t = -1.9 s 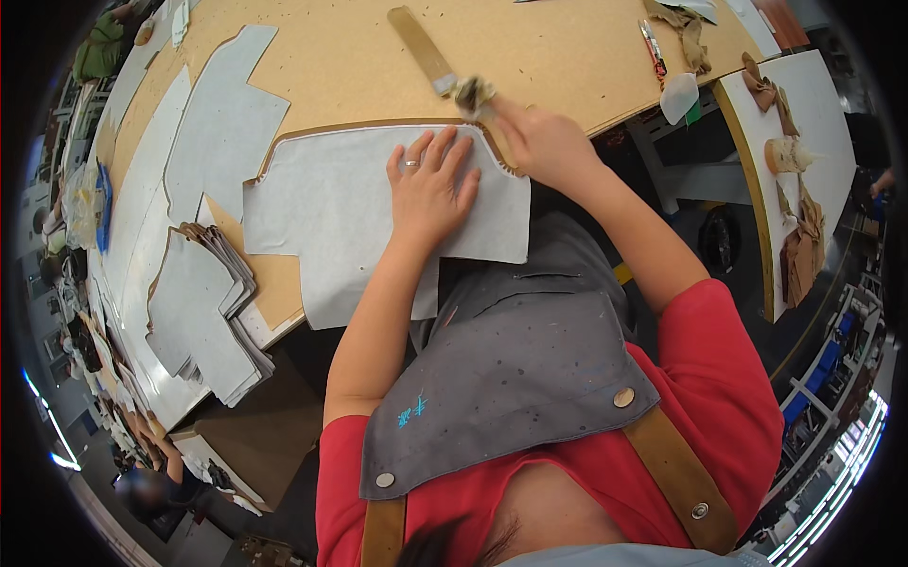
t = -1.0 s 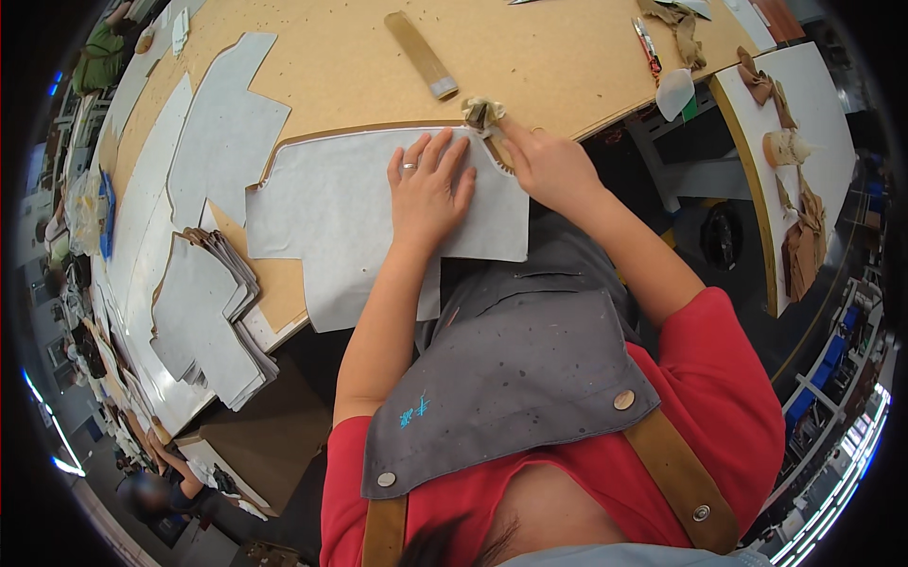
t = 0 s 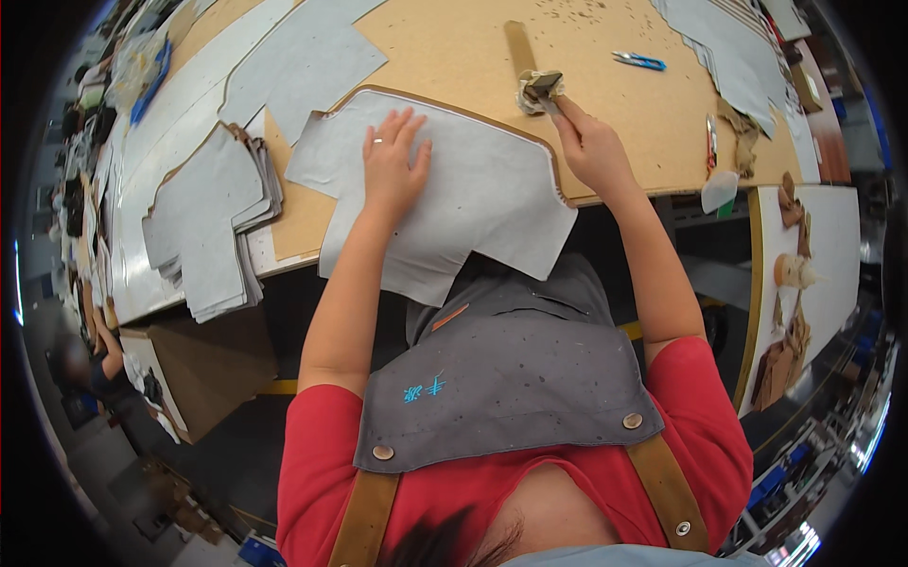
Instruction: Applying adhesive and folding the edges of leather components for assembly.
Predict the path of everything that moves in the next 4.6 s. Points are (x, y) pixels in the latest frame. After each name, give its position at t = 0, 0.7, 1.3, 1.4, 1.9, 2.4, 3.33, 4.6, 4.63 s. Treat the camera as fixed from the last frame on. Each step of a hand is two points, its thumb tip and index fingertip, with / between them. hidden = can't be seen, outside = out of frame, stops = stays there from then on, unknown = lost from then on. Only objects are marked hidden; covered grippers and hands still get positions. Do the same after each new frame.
hammer with cloth-wrapped head: (548, 102) (396, 100) (401, 96) (420, 83) (607, 91) (624, 126) stops
grey-backed leather panel with brown edge: (433, 191) (454, 206) (455, 205) (456, 205) (451, 200) (436, 206) (200, 221) stops
grey-backed leather panel with brown edge: (301, 60) (301, 60) (301, 60) (301, 60) (301, 60) (301, 60) (300, 57) (405, 143) (416, 145)
left hand: (429, 145)/(433, 126) (440, 166)/(418, 135) (438, 162)/(409, 132) (437, 160)/(409, 131) (402, 149)/(391, 131) (361, 146)/(355, 134) (244, 231)/(228, 221) (297, 177)/(293, 160) (351, 175)/(354, 154)
right hand: (554, 119)/(548, 95) (423, 112)/(412, 95) (430, 110)/(415, 93) (446, 100)/(434, 80) (616, 111)/(618, 91) (548, 188)/(555, 163) (322, 120)/(317, 107) (396, 256)/(380, 259) (395, 265)/(379, 266)

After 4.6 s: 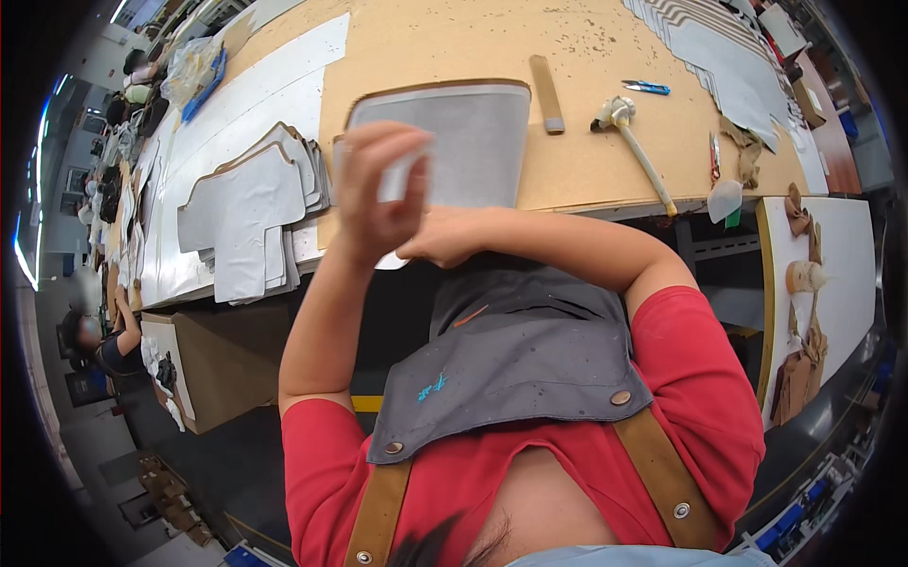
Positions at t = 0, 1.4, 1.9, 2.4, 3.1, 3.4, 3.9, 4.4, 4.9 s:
grey-backed leather panel with brown edge: (454, 156) (491, 220) (488, 219) (490, 218) (489, 221) (485, 218) stops
left hand: (407, 151)/(412, 132) (533, 161)/(543, 154) (531, 161)/(539, 159) (524, 166)/(537, 169) (533, 177)/(553, 171) (521, 189)/(541, 171) (517, 181)/(525, 162) stops
right hand: (430, 258)/(415, 259) (560, 174)/(560, 163) (559, 173)/(553, 166) (564, 177)/(556, 173) (572, 169)/(565, 164) (568, 173)/(563, 154) (552, 175)/(546, 157) (542, 174)/(536, 157) (547, 178)/(541, 165)

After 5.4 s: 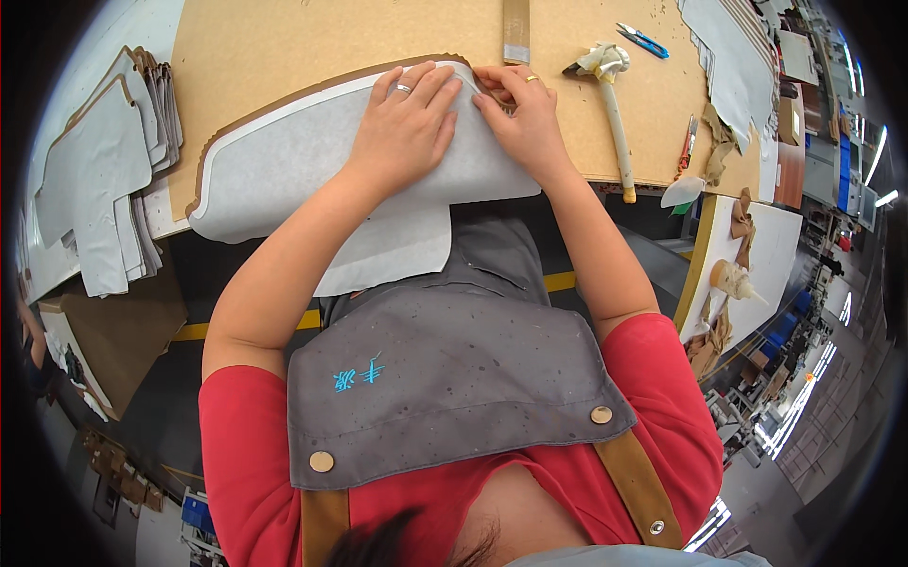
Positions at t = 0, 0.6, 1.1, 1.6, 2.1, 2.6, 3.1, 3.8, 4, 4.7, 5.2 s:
grey-backed leather panel with brown edge: (377, 174) (379, 174) (382, 171) (405, 152) (403, 160) (401, 168) (372, 174) (367, 179) (390, 155) (425, 139) (420, 145)
left hand: (448, 114)/(455, 82) (447, 113)/(455, 82) (427, 89)/(426, 54) (419, 71)/(409, 53) (405, 76)/(418, 58) (378, 90)/(394, 69) (261, 159)/(267, 133) (244, 154)/(247, 143) (308, 68)/(313, 58) (372, 50)/(381, 36) (347, 50)/(347, 24)
right hand: (476, 100)/(477, 77) (480, 102)/(480, 77) (479, 109)/(489, 83) (487, 79)/(501, 49) (455, 67)/(440, 57) (429, 82)/(412, 70) (417, 89)/(405, 77) (371, 113)/(356, 98) (400, 84)/(411, 67) (419, 39)/(400, 27) (386, 51)/(377, 41)

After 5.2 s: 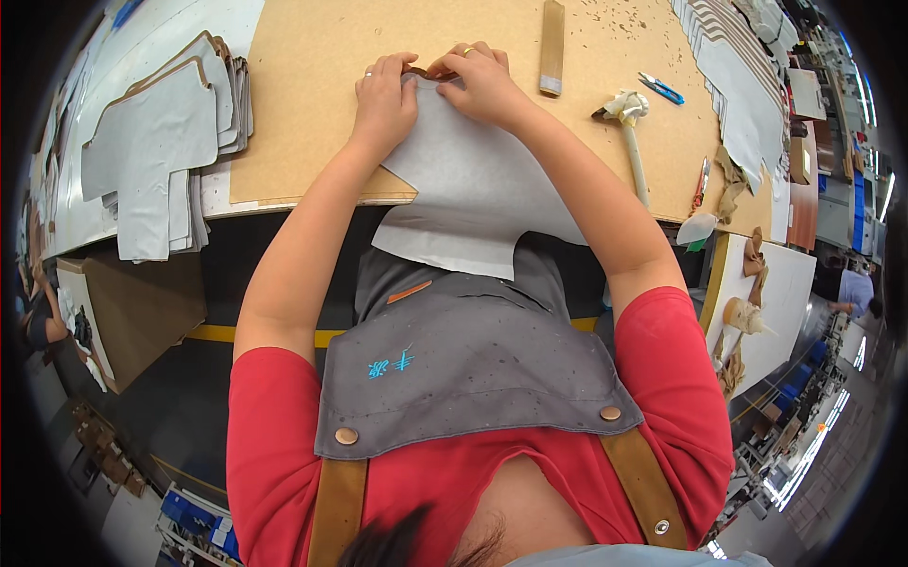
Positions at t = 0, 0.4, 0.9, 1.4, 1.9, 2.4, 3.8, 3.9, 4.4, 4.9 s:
grey-backed leather panel with brown edge: (465, 173) (462, 176) (461, 176) (459, 179) (458, 179) (467, 166) (400, 114) (395, 111) (395, 123) (401, 126)
flat bamboo folding stick: (552, 48) (552, 48) (552, 48) (552, 48) (552, 48) (552, 48) (542, 46) (544, 52) (576, 102) (556, 66)
left hand: (409, 80)/(412, 57) (408, 77)/(407, 59) (407, 72)/(406, 58) (403, 75)/(408, 61) (405, 79)/(419, 74) (404, 150)/(409, 113) unknown
right hand: (443, 86)/(435, 76) (441, 88)/(434, 84) (441, 87)/(431, 81) (446, 99)/(432, 90) (453, 97)/(442, 88) (509, 76)/(516, 52) (527, 28)/(550, 13) (527, 34)/(548, 19) (562, 93)/(569, 67) (537, 67)/(546, 41)

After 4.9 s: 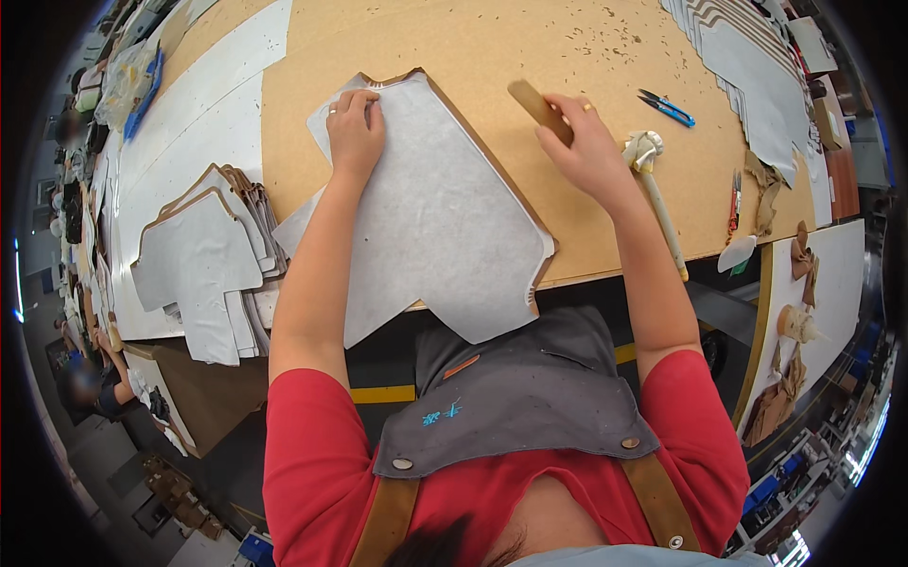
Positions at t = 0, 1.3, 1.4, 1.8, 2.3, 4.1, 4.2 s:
flat bamboo folding stick: (556, 128) (515, 68) (515, 68) (515, 68) (515, 68) (605, 268) (606, 266)
left hand: (377, 106)/(375, 98) (382, 108)/(373, 89) (382, 108)/(372, 89) (384, 108)/(375, 89) (384, 107)/(373, 90) (526, 246)/(538, 223) (525, 246)/(538, 223)
right hand: (536, 136)/(539, 101) (408, 81)/(397, 84) (406, 82)/(396, 84) (405, 88)/(395, 89) (405, 88)/(394, 88) (562, 263)/(566, 239) (563, 261)/(567, 237)

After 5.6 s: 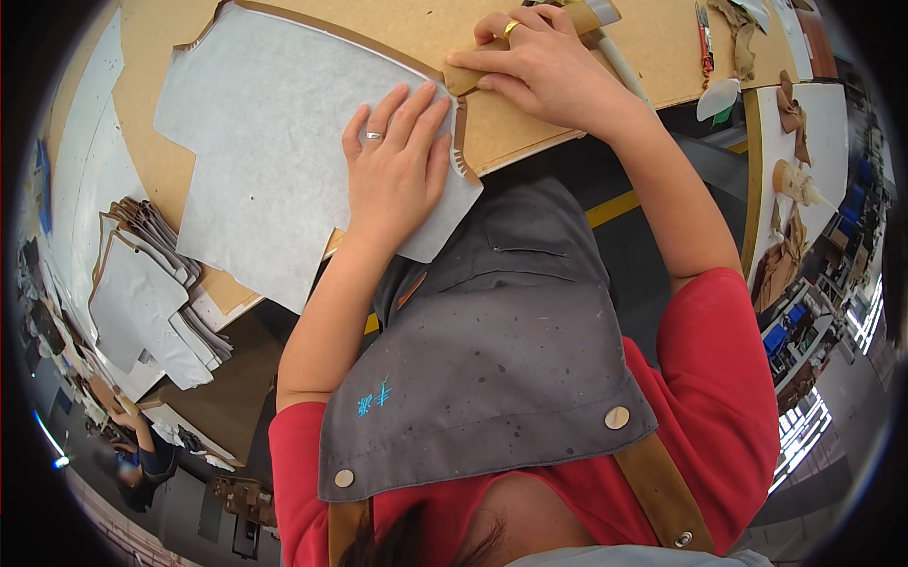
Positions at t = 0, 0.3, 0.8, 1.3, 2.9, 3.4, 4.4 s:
grey-backed leather panel with brown edge: hidden (297, 150) (298, 151) (311, 142) hidden hidden (269, 156)
flat bamboo folding stick: (531, 45) (510, 35) (562, 112) (559, 57) (501, 54) (474, 31) outside
right hand: (489, 74)/(466, 52) (456, 68)/(437, 48) (503, 122)/(495, 90) (519, 47)/(522, 15) (452, 93)/(430, 77) (436, 79)/(411, 70) outside

